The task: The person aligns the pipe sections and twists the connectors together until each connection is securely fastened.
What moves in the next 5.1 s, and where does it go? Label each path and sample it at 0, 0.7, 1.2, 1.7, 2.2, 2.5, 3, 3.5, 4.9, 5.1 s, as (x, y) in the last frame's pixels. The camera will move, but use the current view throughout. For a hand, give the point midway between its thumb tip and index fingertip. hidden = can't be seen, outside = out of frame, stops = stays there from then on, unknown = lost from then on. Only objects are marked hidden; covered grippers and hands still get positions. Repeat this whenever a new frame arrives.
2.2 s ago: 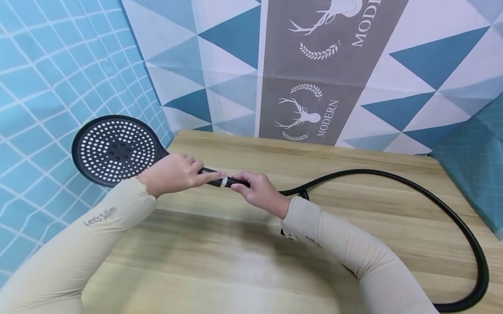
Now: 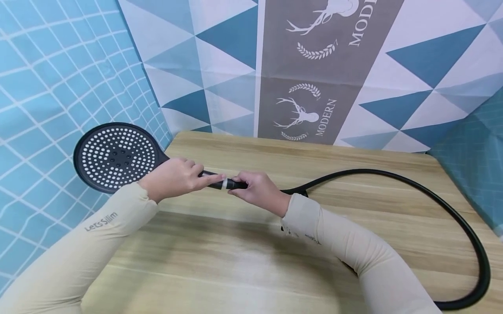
right hand: (227, 191) (225, 191) (226, 190) (224, 185) stops

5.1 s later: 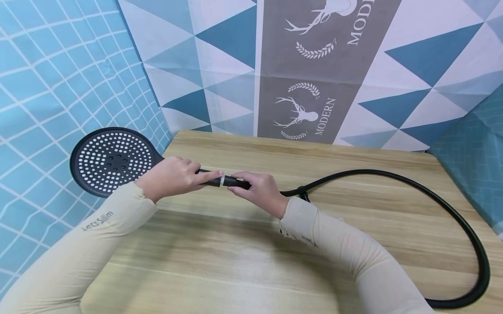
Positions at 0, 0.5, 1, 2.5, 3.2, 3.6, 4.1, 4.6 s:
black round shower head: (116, 163) (117, 163) (117, 162) (117, 162) (119, 165) (122, 165) stops

